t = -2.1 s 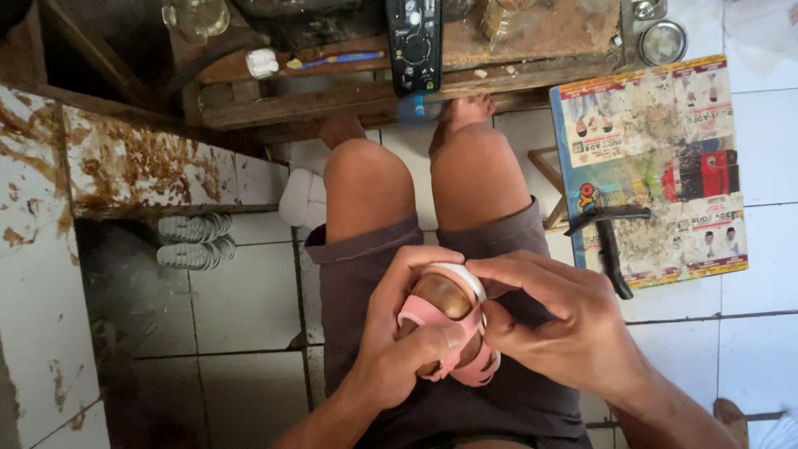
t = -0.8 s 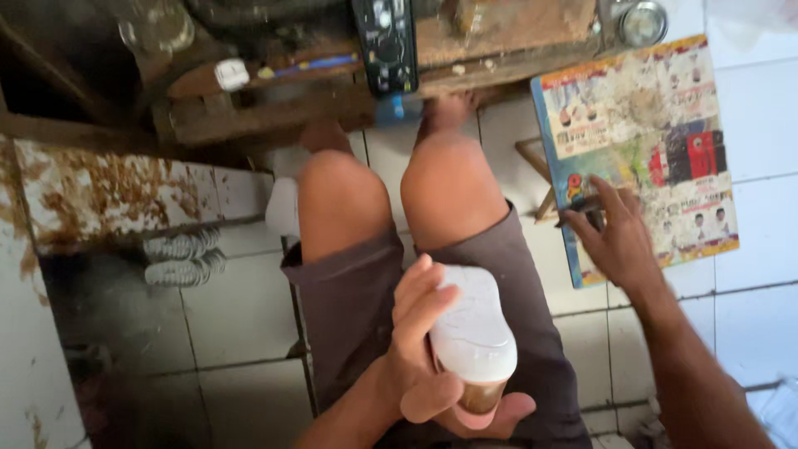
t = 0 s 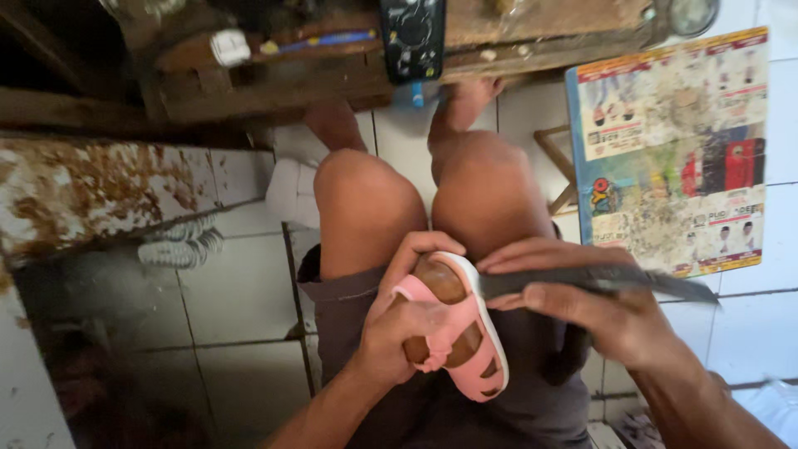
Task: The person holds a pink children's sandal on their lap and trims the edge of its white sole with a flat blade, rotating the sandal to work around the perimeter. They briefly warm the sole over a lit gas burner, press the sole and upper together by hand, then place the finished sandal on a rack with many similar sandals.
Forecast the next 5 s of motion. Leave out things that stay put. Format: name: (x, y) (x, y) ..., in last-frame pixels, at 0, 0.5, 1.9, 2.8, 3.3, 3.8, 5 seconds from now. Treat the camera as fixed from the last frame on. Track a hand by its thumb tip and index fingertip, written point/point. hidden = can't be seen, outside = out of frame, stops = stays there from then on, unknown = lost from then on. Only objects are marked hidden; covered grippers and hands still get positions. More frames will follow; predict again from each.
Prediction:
pink sandal with white sole on a wooden last: (454, 324) (448, 311) (465, 356) (478, 353) (465, 341) (462, 334) (450, 328)
black cobbler's hammer with flat blade end: (592, 289) (588, 311) outside (634, 320) (604, 297) (604, 373) (599, 367)
left hand: (433, 312)/(453, 253) (426, 297)/(454, 242) (388, 343)/(411, 294) (505, 388)/(481, 333) (467, 343)/(473, 304) (464, 307)/(475, 293) (453, 314)/(457, 287)
right hand: (526, 289)/(497, 270) (532, 326)/(505, 300) (609, 435)/(584, 370) (560, 359)/(523, 333) (560, 341)/(525, 318) (558, 397)/(543, 357) (543, 376)/(526, 338)

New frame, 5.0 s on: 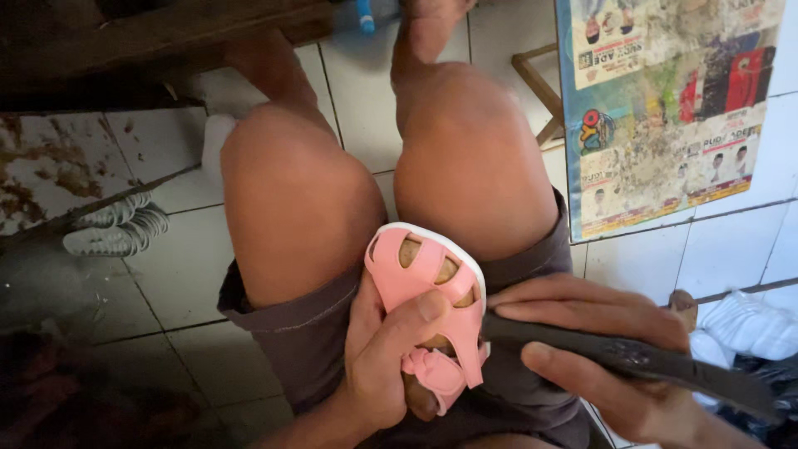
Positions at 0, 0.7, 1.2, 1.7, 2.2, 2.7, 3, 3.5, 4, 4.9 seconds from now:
pink sandal with white sole on a wooden last: (429, 312) (441, 329) (452, 315) (446, 310) (477, 319) (470, 316) (355, 381) (411, 291) (389, 257) (367, 272)
black cobbler's hammer with flat blade end: (617, 358) (630, 305) (658, 270) (645, 309) (673, 235) (675, 295) (660, 292) (617, 399) (611, 379) (623, 343)
left hand: (431, 299)/(434, 259) (459, 321)/(447, 270) (481, 333)/(469, 277) (474, 325)/(466, 256) (504, 356)/(478, 286) (505, 352)/(479, 290) outside/(250, 269) (423, 272)/(331, 214) (399, 257)/(290, 195) (461, 282)/(417, 236)
right hand: (542, 358)/(520, 315) (584, 326)/(527, 291) (592, 297)/(529, 271) (554, 322)/(517, 272) (590, 314)/(532, 295) (585, 332)/(541, 288) (656, 273)/(570, 240) (600, 373)/(538, 310) (580, 363)/(531, 297) (551, 344)/(505, 299)

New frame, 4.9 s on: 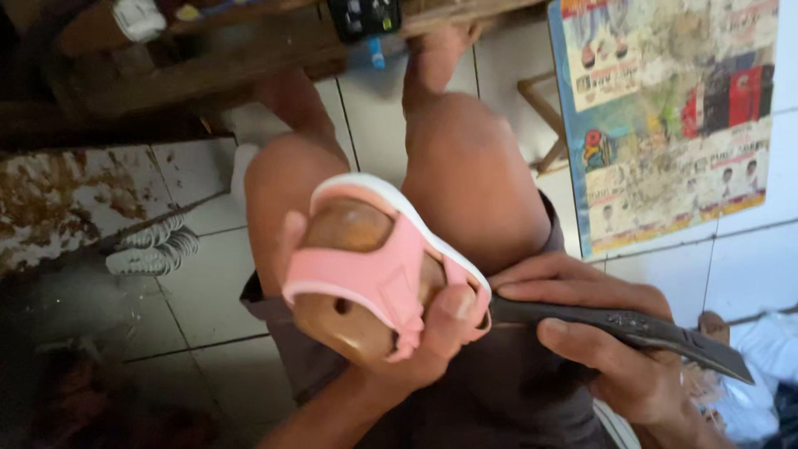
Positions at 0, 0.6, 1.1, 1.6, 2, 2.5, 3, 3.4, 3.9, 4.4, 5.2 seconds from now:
pink sandal with white sole on a wooden last: (384, 269) (423, 295) (409, 313) (401, 296) (401, 297) (412, 315) (404, 300) (465, 351) (550, 376) (574, 434) outside
black cobbler's hammer with flat blade end: (617, 327) (646, 323) (620, 337) (592, 314) (594, 291) (606, 291) (595, 290) (657, 190) (632, 196) stops
left hand: (468, 276)/(428, 238) (470, 337)/(362, 222) (399, 326)/(371, 234) (401, 320)/(391, 219) (407, 309)/(406, 210) (394, 323)/(411, 217) (425, 336)/(433, 244) outside/(467, 261) outside/(549, 265) outside/(599, 328) outside
right hand: (552, 331)/(510, 294) (576, 361)/(529, 326) (552, 359)/(519, 317) (516, 322)/(488, 284) (521, 315)/(482, 282) (539, 313)/(483, 285) (507, 307)/(472, 264) (605, 178)/(585, 157) (572, 298)/(614, 206) outside/(735, 349) outside/(546, 362)

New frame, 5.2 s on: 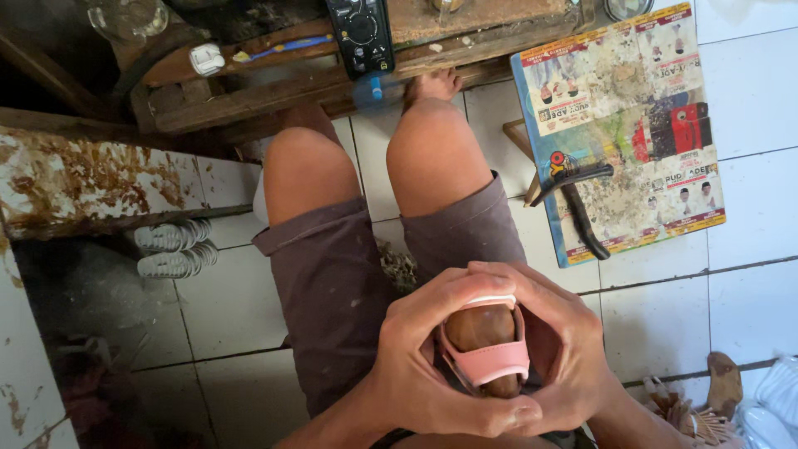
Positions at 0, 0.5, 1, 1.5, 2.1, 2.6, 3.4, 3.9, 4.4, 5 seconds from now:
pink sandal with white sole on a wooden last: (484, 342) (479, 353) (514, 271) (522, 170) (526, 173) (628, 168) (659, 172) (754, 92) (487, 153) (439, 216)
left hand: (519, 408)/(507, 293) (522, 408)/(501, 303) (481, 214)/(496, 176) (547, 206)/(544, 137) (533, 211)/(502, 156) (502, 199)/(503, 145) (519, 214)/(532, 172) (537, 223)/(549, 182) (525, 184)/(451, 75) (437, 270)/(402, 164)
right hand: (497, 414)/(479, 269) (490, 425)/(474, 281) (484, 328)/(514, 349) (540, 168)/(531, 84) (537, 180)/(538, 99) (636, 176)/(638, 201) (651, 175)/(664, 194) (762, 129)/(722, 91) (543, 264)/(562, 213) (524, 247)/(478, 190)

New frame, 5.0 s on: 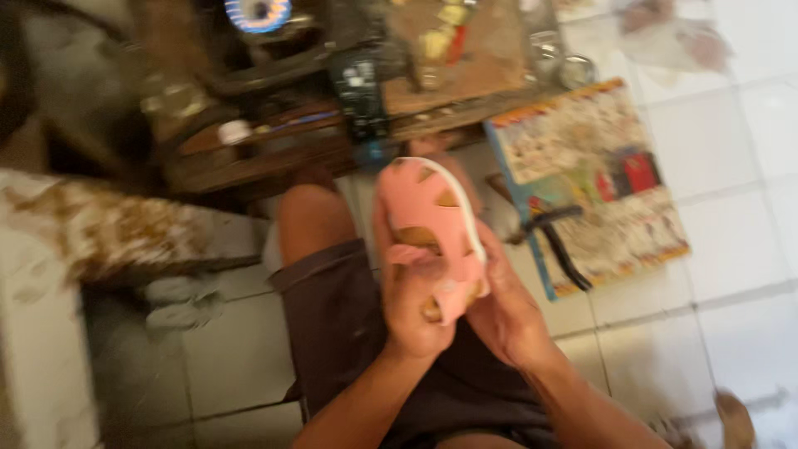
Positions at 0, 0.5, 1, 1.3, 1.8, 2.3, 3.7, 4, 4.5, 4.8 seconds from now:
pink sandal with white sole on a wooden last: (431, 237) (164, 315) outside outside outside outside hidden hidden hidden hidden
pink sandal upper with brown insole on a wooden last: hidden hidden hidden outside outside outside (388, 69) (393, 72) (394, 64) (404, 58)
loose white sandal sole: hidden hidden hidden hidden hidden hidden (281, 226) (281, 224) (181, 202) (170, 25)
left hand: (432, 276)/(402, 199) (137, 363)/(129, 302) outside outside outside outside (284, 229)/(266, 231) (288, 230)/(273, 239) (179, 199)/(173, 181) (171, 36)/(163, 0)
right hand: (500, 260)/(462, 221) (362, 209)/(342, 199) (403, 165)/(377, 151) (382, 151)/(352, 144) (332, 148)/(312, 133) (336, 167)/(314, 148) (429, 28)/(368, 44) (434, 35)/(375, 45) (433, 25)/(373, 35) (445, 23)/(388, 27)

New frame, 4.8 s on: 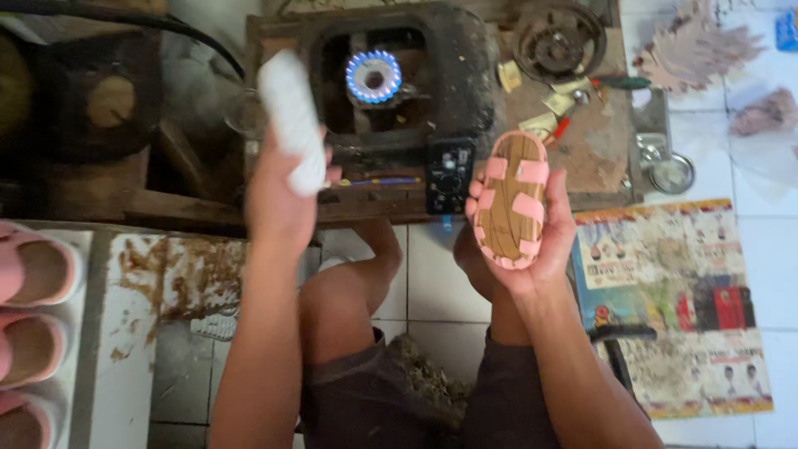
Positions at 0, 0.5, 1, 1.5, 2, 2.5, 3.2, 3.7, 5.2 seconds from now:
pink sandal upper with brown insole on a wooden last: (512, 200) (507, 198) (486, 200) (448, 146) outside (440, 108) (351, 48) (303, 1) (457, 407)
loose white sandal sole: (293, 122) (351, 51) (312, 46) (347, 56) (280, 72) (358, 38) (226, 74) (234, 83) (406, 385)
left hand: (293, 139)/(292, 98) (369, 80)/(314, 19) (345, 87)/(311, 55) (355, 89)/(306, 33) (277, 69)/(273, 53) (373, 72)/(340, 23) (215, 65)/(215, 49) (203, 72)/(204, 58) (384, 393)/(408, 327)
right hand: (564, 171)/(503, 161) (556, 165)/(496, 158) (529, 172)/(476, 163) (467, 113)/(441, 115) outside (430, 103)/(455, 93) (350, 44)/(368, 27) (304, 8)/outside (442, 436)/(491, 357)

